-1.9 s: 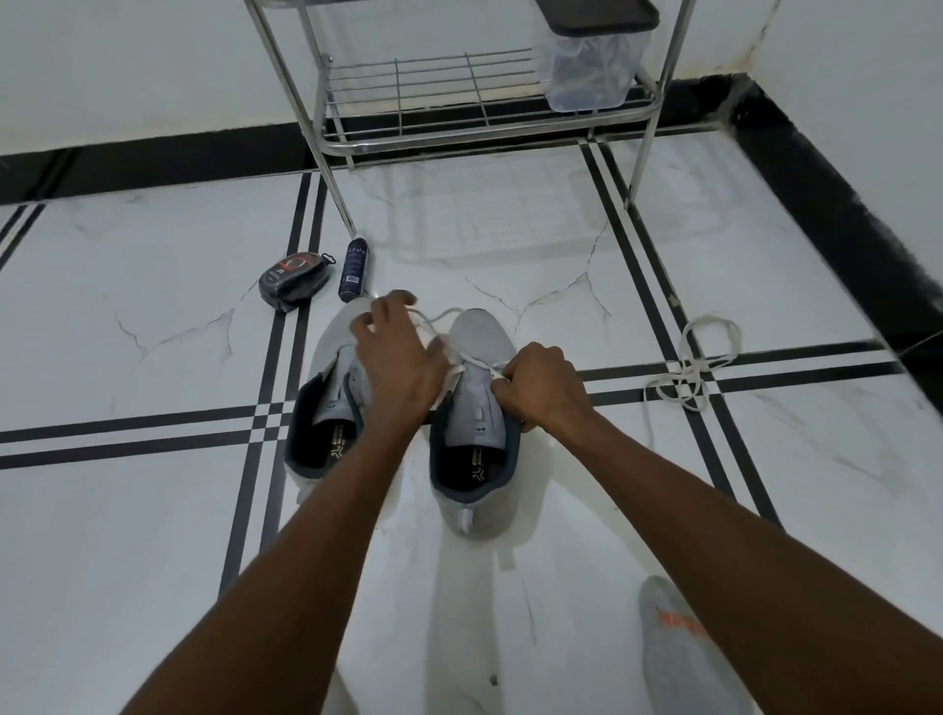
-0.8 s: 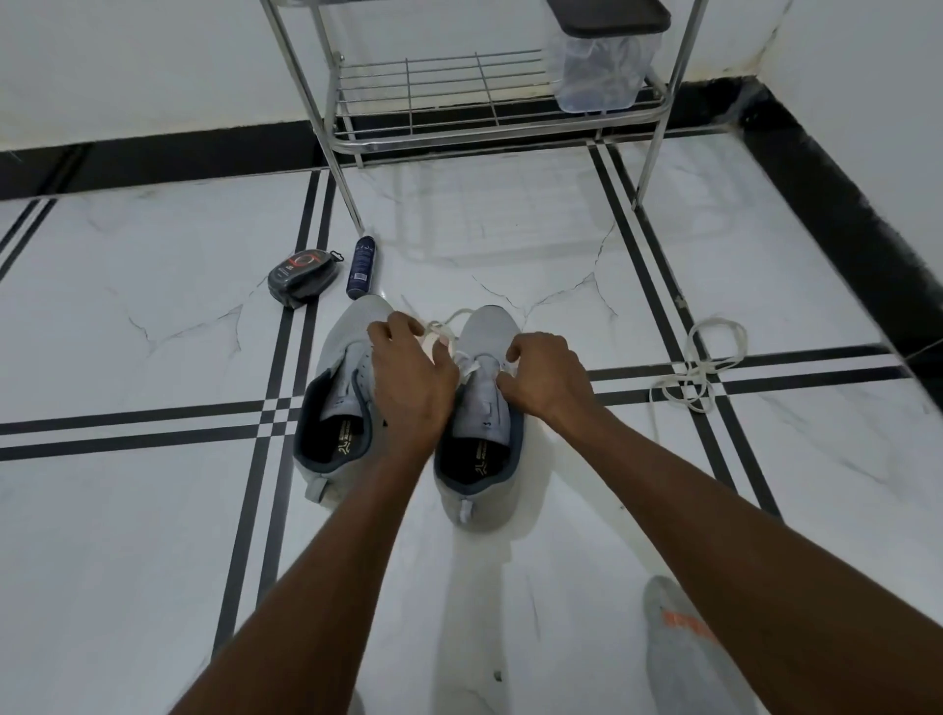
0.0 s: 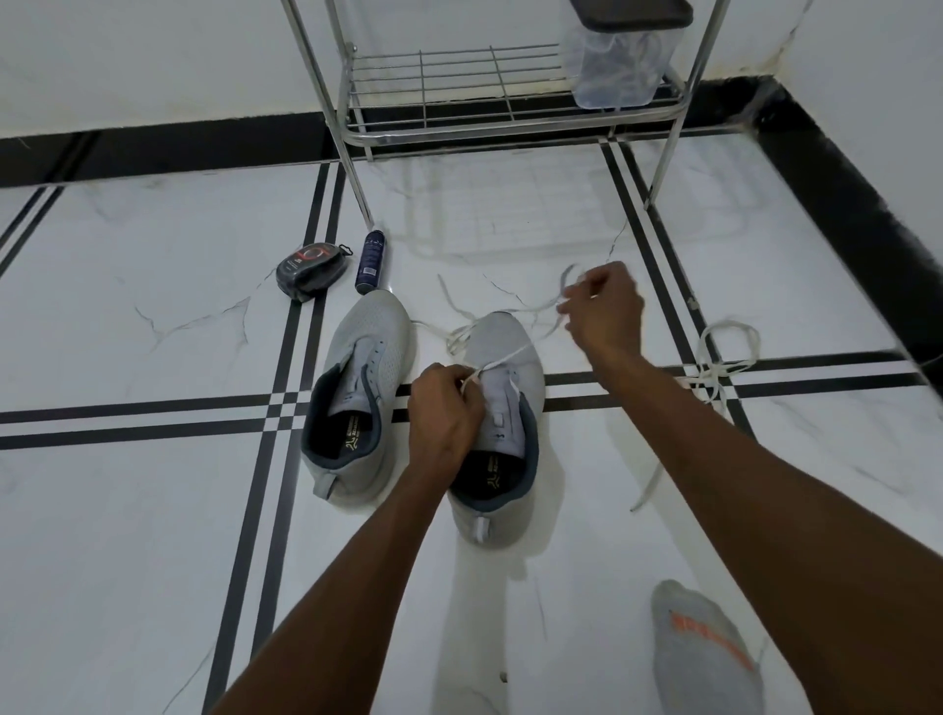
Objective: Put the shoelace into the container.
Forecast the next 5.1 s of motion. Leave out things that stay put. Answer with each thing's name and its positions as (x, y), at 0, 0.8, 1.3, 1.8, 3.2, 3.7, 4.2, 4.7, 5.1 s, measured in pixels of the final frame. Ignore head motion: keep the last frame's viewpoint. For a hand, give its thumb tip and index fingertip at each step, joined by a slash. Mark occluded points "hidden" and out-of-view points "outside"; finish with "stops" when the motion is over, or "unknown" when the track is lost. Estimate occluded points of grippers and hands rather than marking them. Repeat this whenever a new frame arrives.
white shoelace: (516, 336) (519, 332) (472, 353) (478, 370) (672, 233) (680, 273) (674, 360) (683, 355) (661, 349)
left hand: (470, 382)/(473, 382) (462, 377)/(468, 395) (458, 380)/(463, 385) (464, 378)/(466, 369) (564, 309)/(576, 311) (617, 199)/(640, 201) (649, 393)/(624, 398) (651, 372)/(669, 380) (597, 112)/(597, 123)
right hand: (588, 287)/(582, 286) (585, 286)/(578, 289) (507, 337)/(501, 340) (477, 382)/(492, 370) (697, 202)/(681, 203) (693, 273)/(687, 271) (720, 335)/(708, 333) (715, 347)/(708, 346) (689, 133)/(689, 134)

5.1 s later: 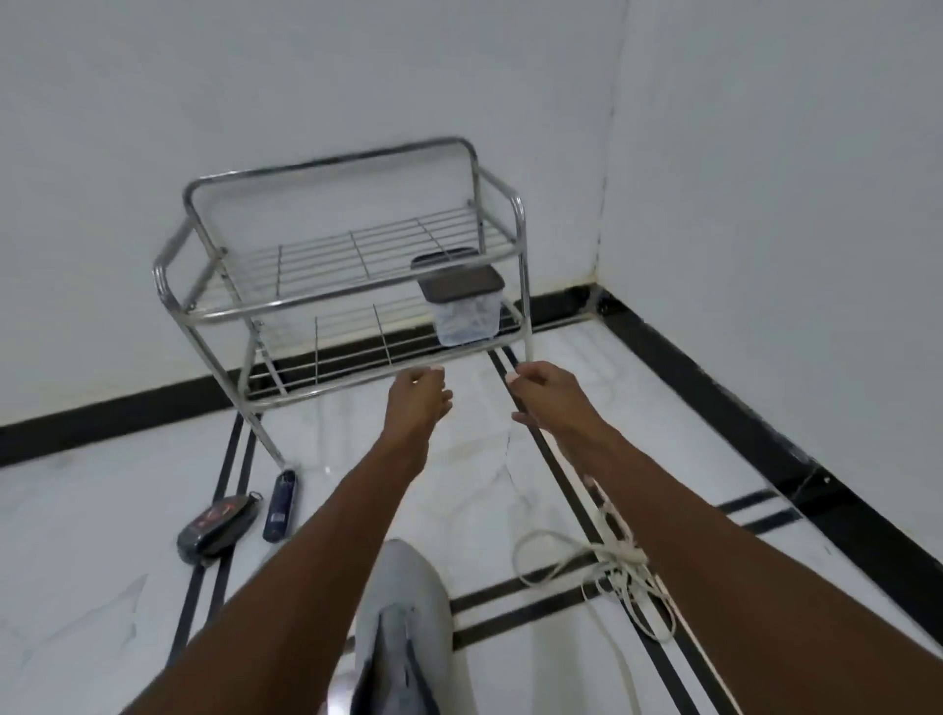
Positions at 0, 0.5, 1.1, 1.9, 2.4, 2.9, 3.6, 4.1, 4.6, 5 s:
clear plastic container: (466, 315) (465, 317) (462, 340) (462, 518) (460, 539) (462, 542) (461, 552) (463, 556) (464, 559) (470, 563)
dark brown container lid: (457, 276) (457, 275) (456, 294) (457, 485) (454, 483) (455, 488) (452, 489) (457, 492) stops
left hand: (437, 369)/(441, 375) (429, 303)/(425, 316) (424, 308)/(414, 316) (424, 493)/(418, 493) (419, 483)/(420, 496) (437, 485)/(426, 491) (423, 500)/(433, 505) (432, 502)/(429, 509) (437, 494)/(428, 494) (435, 488)/(437, 481)
right hand: (508, 375)/(515, 369) (491, 299)/(501, 293) (491, 282)/(491, 312) (499, 483)/(497, 472) (487, 482)/(495, 472) (476, 486)/(490, 486) (476, 480)/(497, 473) (477, 484)/(507, 477) (468, 496)/(495, 488) (481, 490)/(503, 475)

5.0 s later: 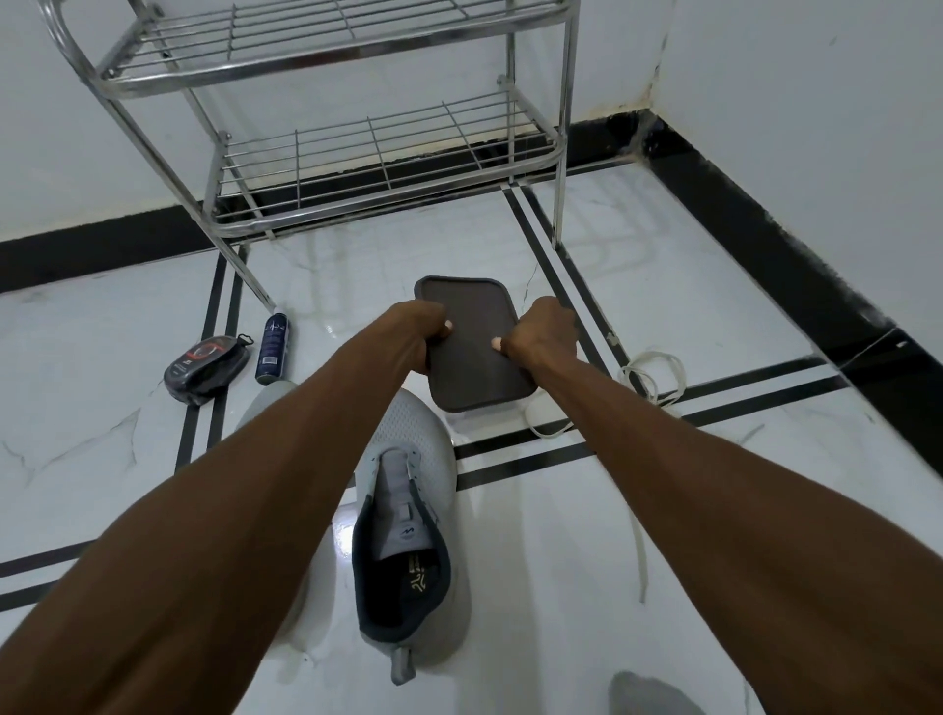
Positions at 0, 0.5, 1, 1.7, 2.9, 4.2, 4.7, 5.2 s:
white shoelace: (548, 431) (548, 431) (548, 431) (548, 431) (548, 431) (548, 431) (548, 431) (570, 421)
white shoelace: (651, 380) (651, 380) (651, 380) (651, 380) (651, 380) (651, 380) (644, 450) (626, 423)
clear plastic container: (483, 411) (482, 413) (480, 418) (480, 365) stops
dark brown container lid: (474, 342) (477, 347) (472, 351) (476, 323) (340, 297) (352, 317) (360, 321) (385, 322)
new white shoelace: hidden hidden hidden hidden (468, 330) (503, 502) (494, 496) (494, 496)
left hand: (443, 336)/(445, 331) (455, 354)/(434, 367) (462, 364)/(438, 379) (447, 326)/(443, 344) (317, 342)/(330, 330) (335, 362)/(345, 351) (342, 364)/(351, 355) (363, 367)/(374, 357)
right hand: (496, 342)/(522, 328) (490, 341)/(526, 341) (492, 345)/(526, 338) (524, 330)/(526, 332) (489, 362)/(447, 327) (485, 470)/(497, 465) (575, 429)/(605, 384) (600, 478)/(600, 409)

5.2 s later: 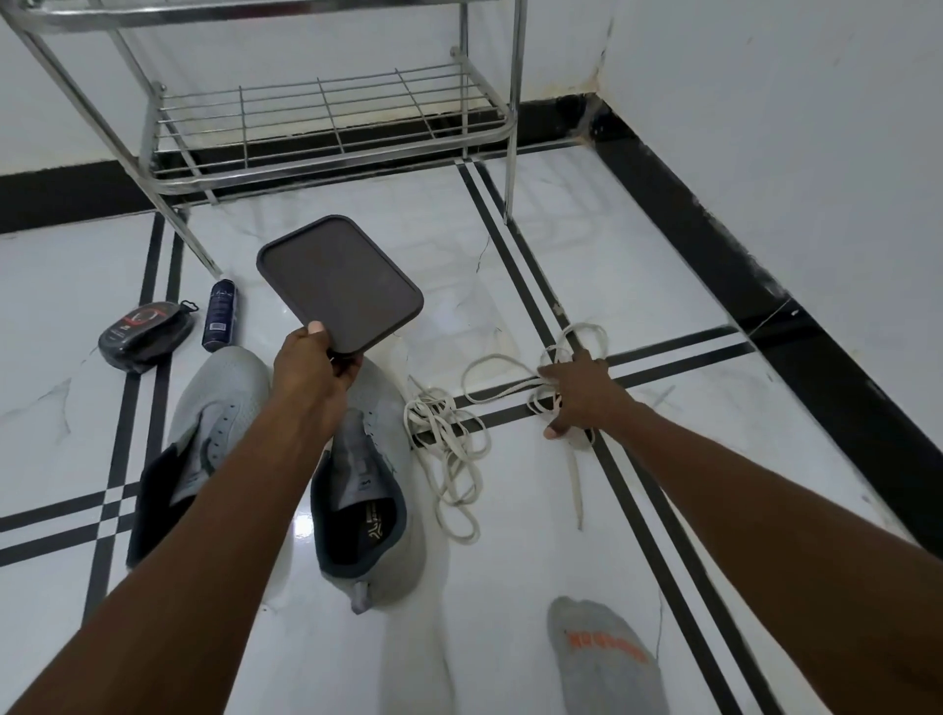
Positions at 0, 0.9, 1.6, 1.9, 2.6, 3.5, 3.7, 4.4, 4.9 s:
white shoelace: (519, 383) (448, 162) (436, 298) (437, 298) (435, 295) hidden hidden hidden hidden
white shoelace: (567, 380) (461, 196) (439, 315) (441, 316) (438, 304) hidden hidden hidden hidden
clear plastic container: (446, 327) (446, 327) (446, 327) (446, 327) (446, 327) (446, 327) (446, 327) (442, 327) (454, 286)
dark brown container lid: (340, 284) (306, 264) (316, 264) (320, 266) (342, 270) (436, 291) (437, 289) (439, 290) (449, 232)
left hand: (319, 328)/(329, 320) (290, 309)/(298, 297) (292, 306)/(304, 297) (295, 309)/(309, 300) (313, 308)/(327, 302) (395, 310)/(388, 298) (400, 305)/(390, 294) (401, 312)/(398, 315) (409, 252)/(406, 249)
right hand: (545, 433)/(546, 372) (464, 187)/(466, 166) (471, 246)/(480, 255) (467, 336)/(501, 352) (453, 277)/(465, 284) (487, 296)/(486, 304) (489, 291)/(488, 296) (481, 297)/(481, 295) (507, 236)/(501, 232)

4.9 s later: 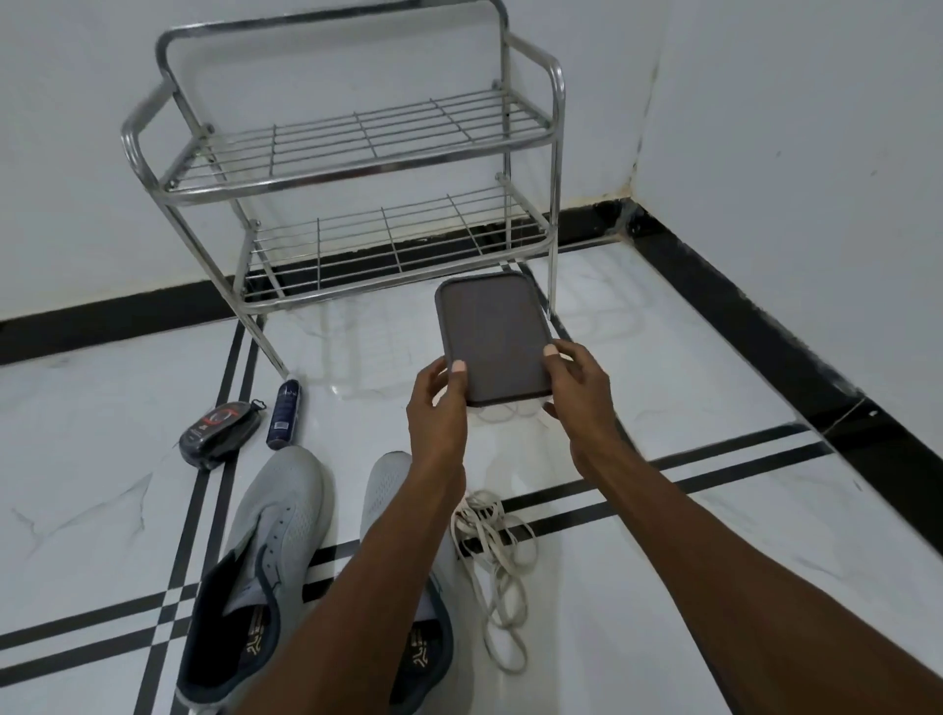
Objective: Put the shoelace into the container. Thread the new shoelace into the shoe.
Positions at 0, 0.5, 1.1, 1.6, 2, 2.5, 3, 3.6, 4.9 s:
grey sneaker: (435, 601) (435, 601) (435, 601) (435, 601) (435, 601) (435, 601) (435, 601) (382, 608) (393, 609)
clear plastic container: (501, 401) (479, 273) (475, 217) stops
dark brown container lid: (495, 338) (473, 218) (470, 169) stops
new white shoelace: (495, 560) (495, 560) (495, 560) (495, 560) (503, 575) (547, 547) (511, 507) (510, 544) (514, 500)
left hand: (458, 364)/(455, 359) (390, 218)/(431, 239) (393, 162)/(437, 194) (416, 304)/(431, 317) (418, 502)/(418, 497) (429, 483)/(436, 467) (450, 431)/(452, 438) (391, 531)/(369, 528) (382, 524)/(387, 518)
right hand: (551, 345)/(545, 341) (533, 229)/(517, 240) (539, 142)/(511, 190) (490, 308)/(497, 310) (471, 547)/(474, 537) (497, 511)/(491, 491) (466, 444)/(467, 425) (400, 500)/(403, 505) (410, 516)/(415, 518)

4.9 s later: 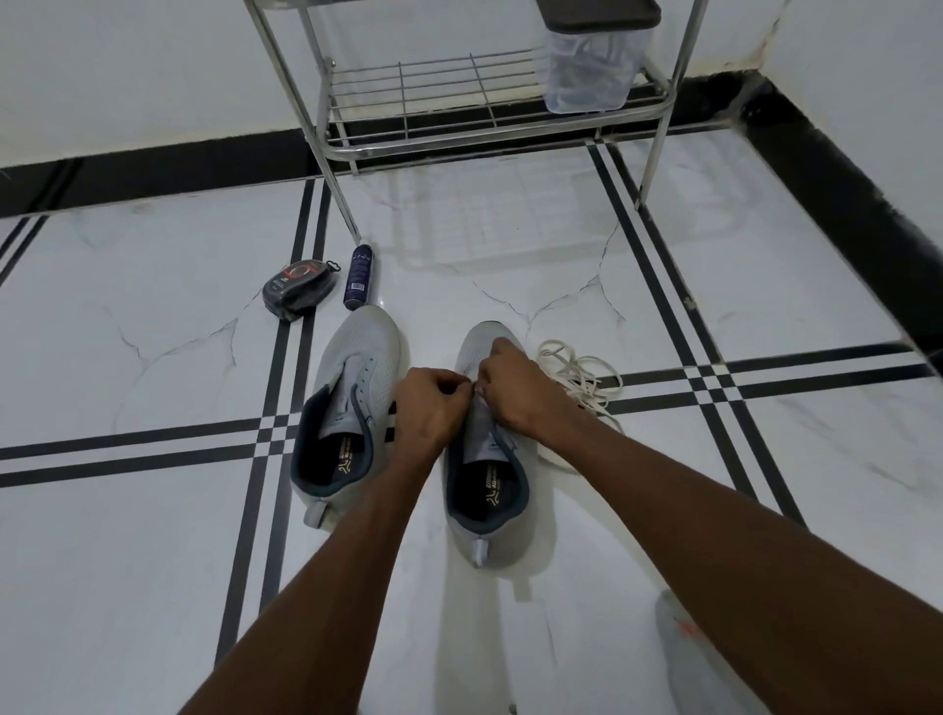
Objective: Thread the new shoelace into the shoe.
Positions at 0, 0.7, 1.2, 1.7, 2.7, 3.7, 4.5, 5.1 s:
new white shoelace: (578, 386) (582, 392) (582, 385) (583, 391) (566, 409) (572, 388) (576, 417) (583, 416)
left hand: (464, 382)/(466, 379) (469, 390)/(466, 383) (454, 364)/(455, 378) (432, 353)/(431, 339) (414, 374)/(416, 361) (478, 315)/(467, 286) (462, 365)/(459, 375) (449, 360)/(441, 357)
right hand: (488, 381)/(490, 384) (485, 385)/(488, 393) (485, 381)/(487, 389) (485, 378)/(486, 380) (494, 376)/(492, 380) (523, 282)/(529, 282) (520, 378)/(510, 375) (503, 360)/(512, 367)

